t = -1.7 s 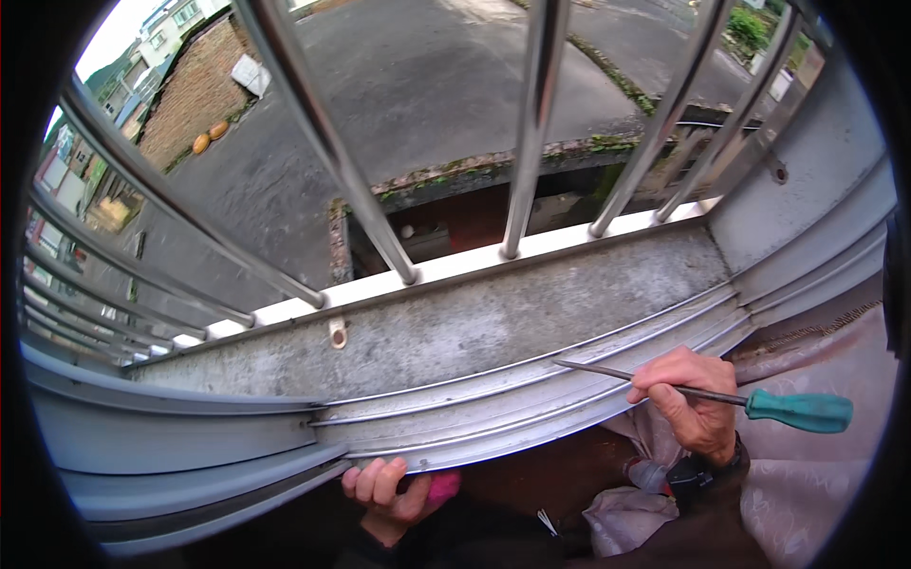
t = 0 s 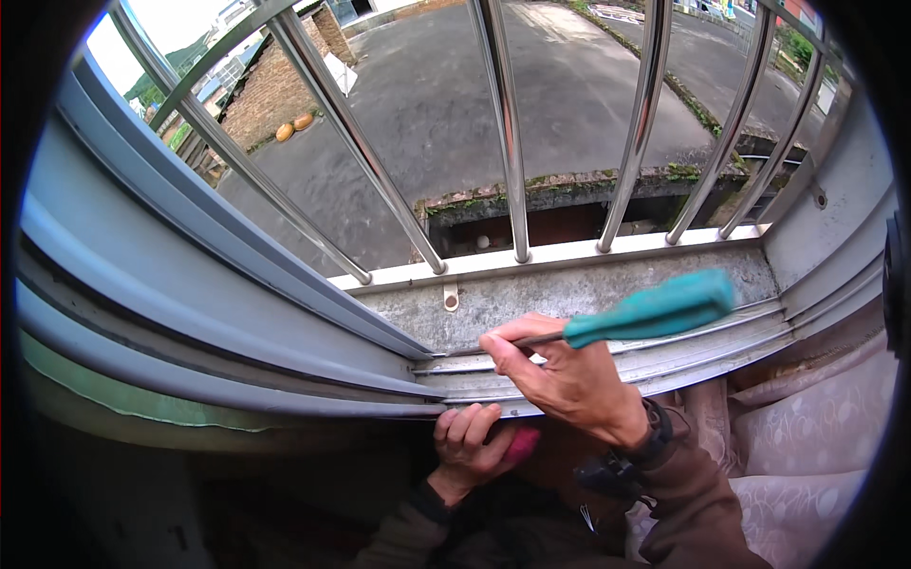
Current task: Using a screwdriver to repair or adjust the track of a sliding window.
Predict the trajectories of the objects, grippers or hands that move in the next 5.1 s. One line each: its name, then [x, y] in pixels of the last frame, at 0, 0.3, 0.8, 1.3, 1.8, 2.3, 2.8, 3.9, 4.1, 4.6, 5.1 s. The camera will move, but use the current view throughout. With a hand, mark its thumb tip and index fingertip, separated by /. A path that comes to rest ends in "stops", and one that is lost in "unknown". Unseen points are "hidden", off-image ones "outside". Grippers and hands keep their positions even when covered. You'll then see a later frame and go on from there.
screwdriver with teal handle: [576, 333] [533, 341] [497, 323] [497, 275] [478, 343] [508, 352] [615, 413] [735, 467] [736, 447] [771, 446] [780, 412]
left hand: [528, 435]/[514, 425] [527, 435]/[513, 424] [523, 441]/[511, 433] [516, 446]/[510, 441] [510, 448]/[516, 441] [505, 440]/[511, 436] [522, 441]/[514, 434] stops
right hand: [491, 350]/[493, 348] [473, 349]/[478, 347] [450, 348]/[461, 346] [476, 327]/[495, 329] [434, 361]/[467, 365] [475, 366]/[492, 356] [531, 393]/[549, 385] [663, 407]/[662, 406] [669, 396]/[668, 396] [703, 388]/[703, 388] [709, 373]/[703, 378]

